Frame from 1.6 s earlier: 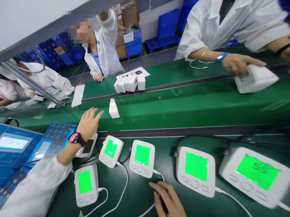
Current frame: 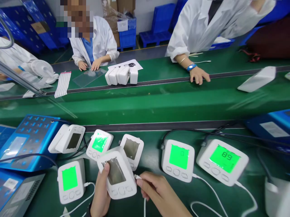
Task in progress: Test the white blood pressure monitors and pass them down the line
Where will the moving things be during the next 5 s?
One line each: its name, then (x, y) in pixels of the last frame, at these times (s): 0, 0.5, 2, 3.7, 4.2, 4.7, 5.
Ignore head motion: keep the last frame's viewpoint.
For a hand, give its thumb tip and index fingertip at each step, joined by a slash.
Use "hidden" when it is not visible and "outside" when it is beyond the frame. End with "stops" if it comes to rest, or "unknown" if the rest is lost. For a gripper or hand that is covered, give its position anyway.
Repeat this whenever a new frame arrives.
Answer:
white blood pressure monitor: (58, 139) (58, 139) (58, 139) (64, 141) (73, 190) (86, 190) (70, 173)
white blood pressure monitor: (117, 173) (121, 176) (125, 160) (139, 152) (139, 153) (137, 155) (137, 155)
left hand: (108, 161)/(111, 157) (120, 164)/(119, 158) (122, 144)/(123, 139) (69, 143)/(58, 130) (63, 181)/(62, 171) (80, 201)/(82, 174) (62, 175)/(65, 165)
right hand: (137, 176)/(142, 193) (137, 188)/(132, 189) (131, 180)/(142, 146) (138, 161)/(153, 145) (137, 162)/(153, 146) (89, 188)/(96, 161) (102, 157)/(105, 160)

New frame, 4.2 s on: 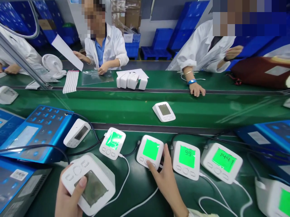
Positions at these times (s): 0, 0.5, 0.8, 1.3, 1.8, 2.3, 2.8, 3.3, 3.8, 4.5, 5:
white blood pressure monitor: (89, 184) (107, 182) (83, 167) (80, 162) (91, 165) (103, 177) (102, 181) (113, 151) (114, 145) (108, 149) (108, 153)
white blood pressure monitor: (112, 143) (112, 143) (112, 143) (112, 143) (112, 143) (112, 143) (112, 143) (112, 143) (112, 143) (112, 143) (111, 130)
left hand: (83, 173)/(75, 166) (103, 193)/(95, 170) (79, 167)/(75, 160) (77, 162)/(76, 156) (87, 163)/(85, 158) (98, 176)/(92, 166) (97, 181)/(92, 173) (108, 131)/(103, 138) (101, 126)/(96, 136) (96, 139)/(95, 148) (110, 126)/(108, 122)
right hand: (150, 159)/(165, 145) (116, 178)/(116, 154) (116, 153)/(117, 158) (114, 151)/(116, 163) (108, 169)/(114, 186) (113, 186)/(117, 202) (118, 183)/(111, 189) (109, 162)/(114, 146) (110, 154)/(117, 139) (106, 161)/(114, 139) (108, 165)/(118, 140)

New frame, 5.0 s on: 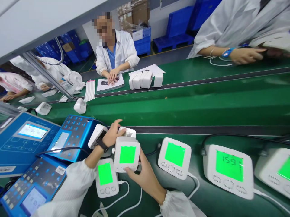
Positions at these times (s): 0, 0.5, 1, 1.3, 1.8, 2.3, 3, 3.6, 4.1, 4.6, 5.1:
white blood pressure monitor: (127, 155) (126, 143) (126, 143) stops
white blood pressure monitor: (97, 136) (99, 135) (101, 135) (99, 136) (63, 198) (79, 213) (94, 199) (89, 210) (105, 193) (114, 180) (111, 185)
white blood pressure monitor: (127, 133) (137, 109) (142, 120) stops
left hand: (126, 129)/(124, 125) (128, 106)/(128, 97) (102, 132)/(97, 124) (101, 135)/(94, 126) (51, 198)/(56, 191) (69, 209)/(69, 201) (85, 191)/(87, 182) (79, 201)/(82, 188) (79, 192)/(92, 178) (94, 173)/(94, 183) (91, 175)/(99, 177)
right hand: (127, 167)/(136, 142) (127, 150)/(135, 134) (127, 150)/(135, 135) (127, 149)/(135, 135) (127, 149)/(136, 135) (114, 181)/(121, 194) (111, 202)/(116, 216) outside (106, 210)/(107, 172) (111, 192)/(125, 159) (111, 198)/(123, 162)

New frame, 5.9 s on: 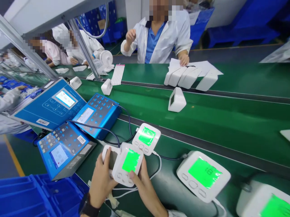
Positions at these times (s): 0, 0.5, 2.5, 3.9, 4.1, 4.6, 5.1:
white blood pressure monitor: (128, 164) (119, 162) (133, 174) hidden hidden hidden hidden
white blood pressure monitor: (111, 159) (131, 101) (185, 104) stops
white blood pressure monitor: (177, 100) (177, 100) (222, 108) outside outside outside outside
left hand: (117, 172)/(110, 149) (138, 116)/(135, 89) (250, 105)/(258, 103) unknown
right hand: (131, 169)/(139, 150) (121, 177)/(130, 148) unknown

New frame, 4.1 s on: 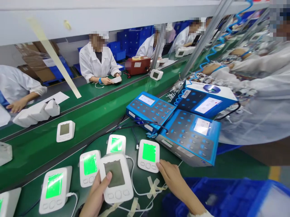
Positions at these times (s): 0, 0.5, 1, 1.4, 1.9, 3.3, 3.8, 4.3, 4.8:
white blood pressure monitor: (116, 177) (123, 173) (128, 176) (128, 175) (128, 175) (138, 165) (141, 173) (156, 171) (161, 158)
left hand: (109, 169)/(109, 162) (118, 166)/(117, 158) (125, 170)/(124, 160) (126, 168)/(125, 158) (126, 169)/(125, 160) (135, 158)/(132, 152) (141, 161)/(139, 158) (151, 163)/(149, 156) (144, 139)/(141, 145)
right hand: (157, 163)/(156, 170) (156, 162)/(156, 169) (156, 161)/(156, 169) (156, 161)/(156, 169) (156, 161)/(156, 169) (154, 174)/(156, 188) (154, 188)/(156, 201) (160, 178)/(159, 163) (161, 165)/(172, 151)

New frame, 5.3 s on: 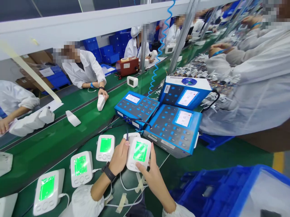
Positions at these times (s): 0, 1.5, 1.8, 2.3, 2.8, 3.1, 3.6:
white blood pressure monitor: (131, 137) (70, 120) (75, 117) stops
white blood pressure monitor: (73, 118) (73, 118) (90, 93) (66, 131) (74, 182) (78, 178) (77, 171)
left hand: (127, 140)/(127, 148) (71, 114)/(66, 114) (90, 103)/(90, 103) (70, 138)/(68, 132) (74, 178)/(75, 168) (78, 175)/(79, 167) (76, 168)/(80, 162)
right hand: (138, 160)/(152, 144) (143, 156)/(147, 141) (143, 156)/(146, 143) (142, 157)/(145, 142) (126, 159)/(126, 149) (112, 155)/(112, 160) (107, 157)/(109, 163)

